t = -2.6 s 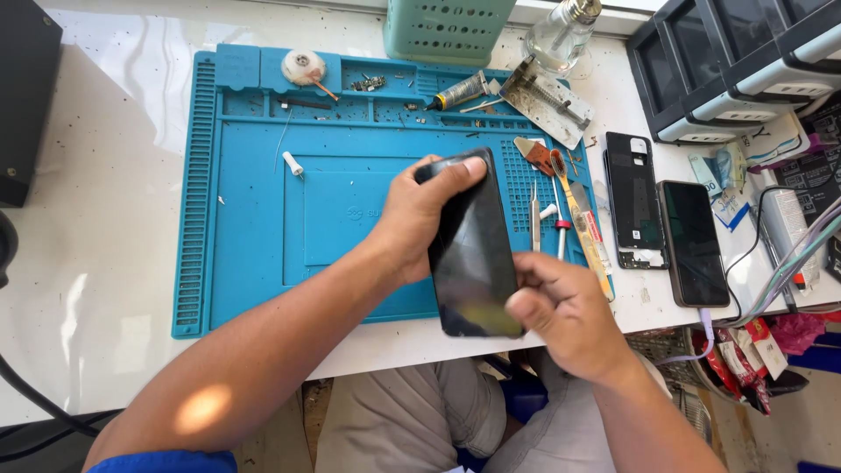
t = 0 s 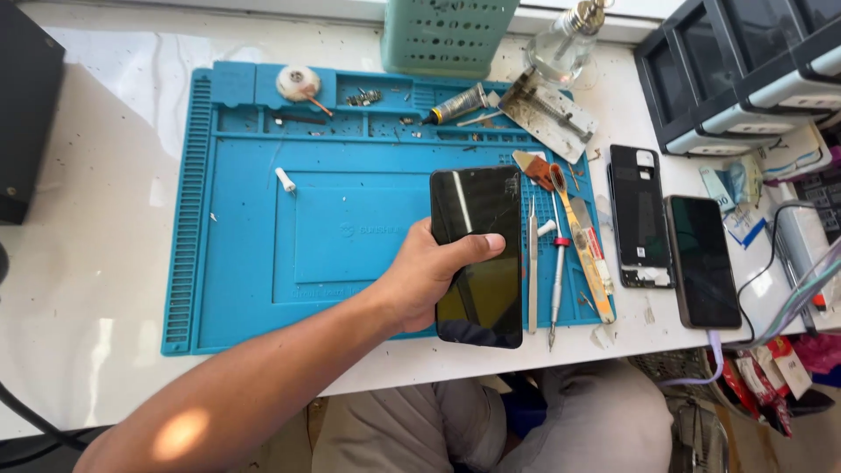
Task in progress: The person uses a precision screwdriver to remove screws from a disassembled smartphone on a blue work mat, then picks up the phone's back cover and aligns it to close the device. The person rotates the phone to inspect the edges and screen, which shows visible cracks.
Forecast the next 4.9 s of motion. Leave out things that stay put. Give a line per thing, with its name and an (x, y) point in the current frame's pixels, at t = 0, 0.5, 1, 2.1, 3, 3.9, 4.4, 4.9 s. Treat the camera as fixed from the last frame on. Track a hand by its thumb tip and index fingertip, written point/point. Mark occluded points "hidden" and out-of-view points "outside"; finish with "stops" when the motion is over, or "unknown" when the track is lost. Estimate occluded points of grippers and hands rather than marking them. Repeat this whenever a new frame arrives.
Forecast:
black smartphone with cracked screen: (477, 256) (501, 280) (506, 294) (495, 301) (484, 232) (510, 252) (517, 249) (523, 246)
left hand: (512, 247)/(509, 235) (526, 291)/(520, 270) (530, 316)/(506, 291) (519, 301)/(518, 278) (510, 267)/(507, 241) (518, 288)/(508, 232) (521, 279)/(514, 229) (526, 284)/(519, 223)

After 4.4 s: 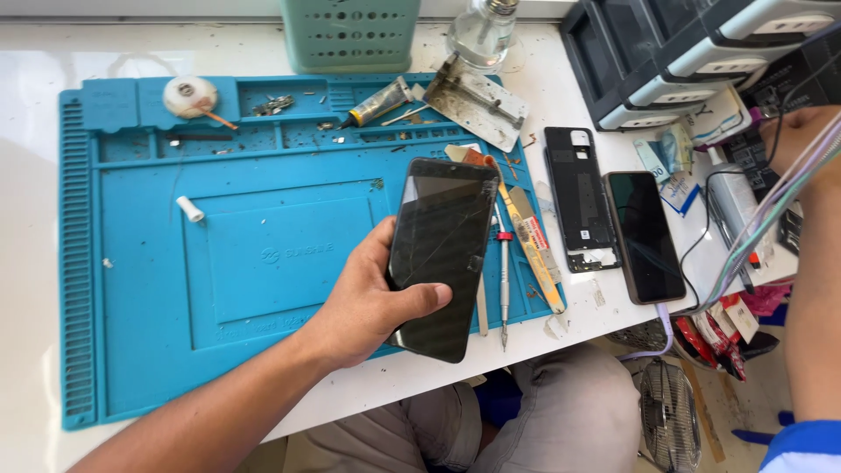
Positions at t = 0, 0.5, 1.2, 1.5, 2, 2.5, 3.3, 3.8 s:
black smartphone with cracked screen: (442, 258) (446, 255) (454, 250) (459, 253) (457, 257) (440, 262) (441, 283) (451, 322)
left hand: (446, 290)/(438, 236) (452, 295)/(441, 229) (445, 284)/(437, 246) (447, 290)/(438, 258) (450, 288)/(447, 263) (434, 248)/(436, 254) (434, 257)/(435, 289) (452, 308)/(449, 327)
right hand: (765, 120)/(772, 138) (798, 204)/(768, 215) (466, 355)/(457, 295) (464, 350)/(457, 299) (435, 340)/(443, 310) (473, 360)/(459, 282) (433, 379)/(451, 283) (570, 297)/(477, 256)

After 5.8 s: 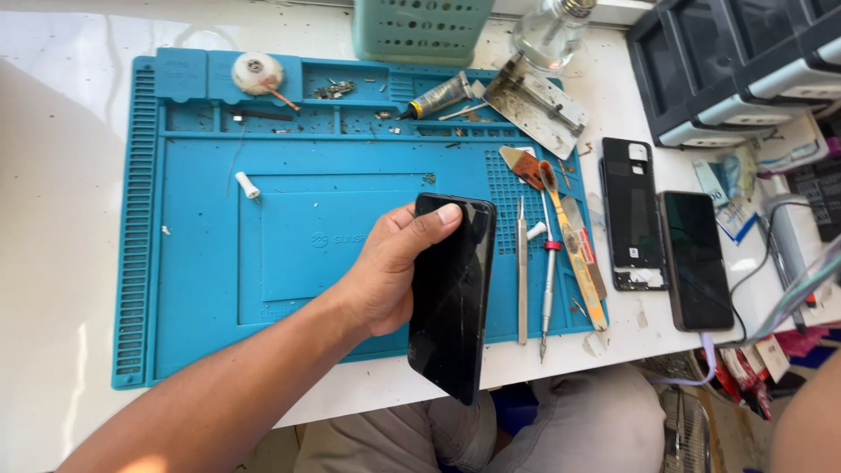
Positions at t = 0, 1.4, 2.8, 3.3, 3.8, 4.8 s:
black smartphone with cracked screen: (451, 294) (448, 298) (447, 295) (437, 298) (455, 305) (458, 325)
left hand: (462, 210)/(461, 226) (452, 210)/(457, 230) (448, 215)/(451, 234) (439, 216)/(446, 231) (457, 219)/(460, 244) (472, 247)/(478, 266)

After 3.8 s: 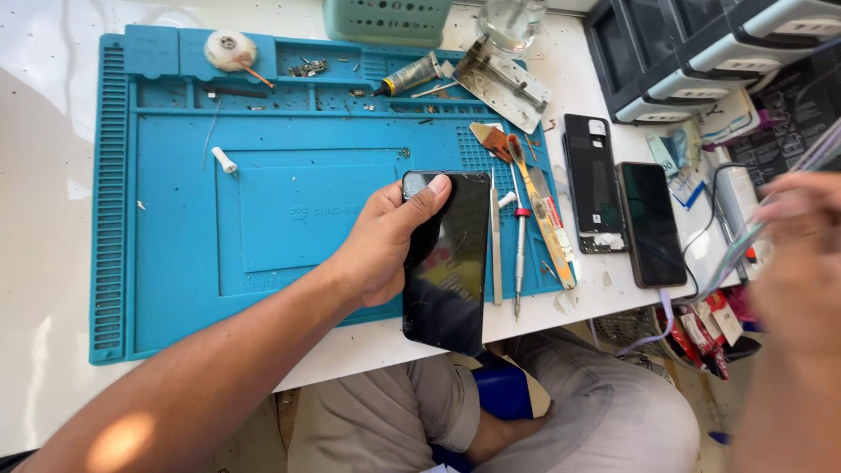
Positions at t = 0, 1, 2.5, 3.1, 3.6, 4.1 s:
black smartphone with cracked screen: (445, 260) (449, 277) (450, 306) (450, 323) (426, 223) (442, 208)
left hand: (446, 178)/(449, 204) (460, 204)/(466, 224) (486, 265)/(457, 253) (472, 281)/(461, 269) (394, 170)/(416, 174) (471, 217)/(474, 205)
right hand: (795, 184)/(769, 189) (509, 233)/(511, 164) (510, 267)/(502, 198) (501, 279)/(478, 198) (460, 260)/(456, 229) (516, 246)/(497, 219)

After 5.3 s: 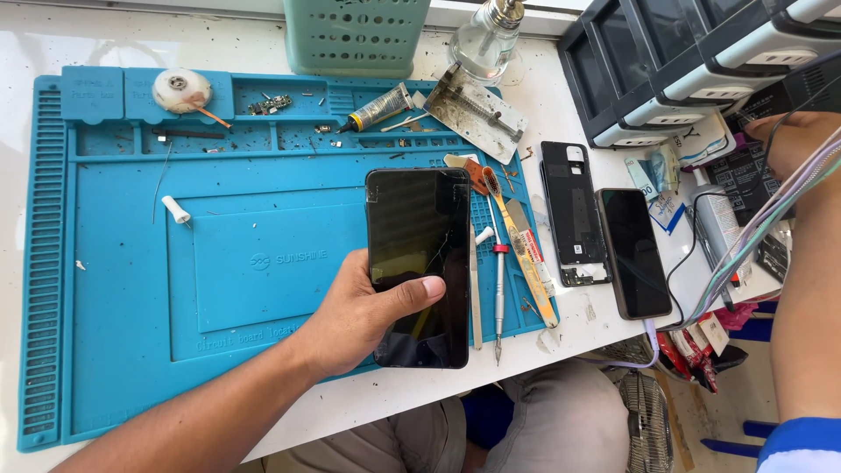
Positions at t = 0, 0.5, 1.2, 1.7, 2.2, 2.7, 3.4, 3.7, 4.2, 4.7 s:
black smartphone with cracked screen: (419, 268) (417, 265) (421, 268) (436, 283) (442, 289) (440, 288) (434, 299) (437, 312) (409, 253) (400, 212)
left hand: (440, 281)/(426, 286) (438, 280)/(436, 273) (444, 293)/(444, 278) (441, 286)/(434, 301) (439, 286)/(415, 312) (451, 291)/(427, 321) (459, 302)/(446, 299) (463, 324)/(445, 314) (427, 258)/(432, 264) (429, 259)/(428, 265)
right hand: (753, 126)/(747, 126) (749, 150)/(743, 150) (821, 213)/(787, 225) (498, 315)/(486, 246) (483, 325)/(481, 292) (462, 310)/(460, 277) (474, 326)/(463, 273) (465, 345)/(459, 281) (469, 295)/(440, 279) (462, 292)/(441, 293)

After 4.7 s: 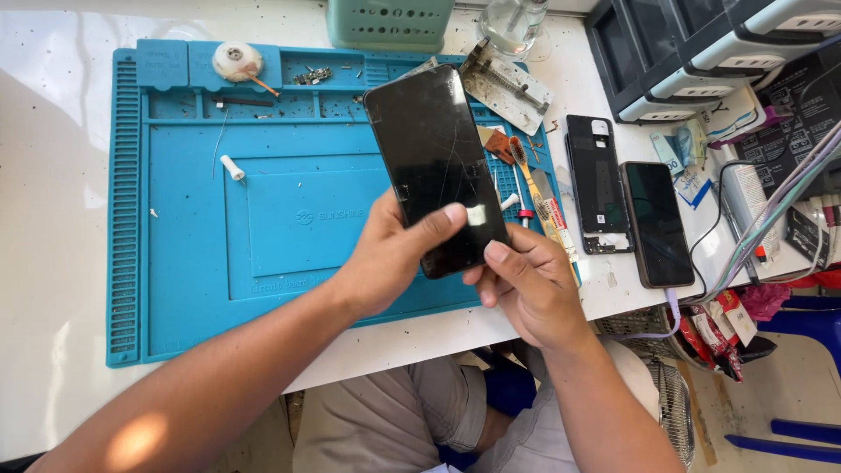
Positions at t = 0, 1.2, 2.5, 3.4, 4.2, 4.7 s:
black smartphone with cracked screen: (438, 171) (453, 186) (465, 192) (480, 206) (468, 197) (473, 202)
left hand: (464, 212)/(463, 217) (474, 242)/(459, 255) (481, 247)/(454, 260) (485, 259)/(455, 269) (474, 230)/(462, 255) (474, 221)/(469, 254)
right hand: (493, 248)/(473, 250) (792, 107)/(778, 107) (748, 192)/(753, 186) (503, 297)/(503, 255) (499, 278)/(491, 231) (481, 294)/(471, 221)

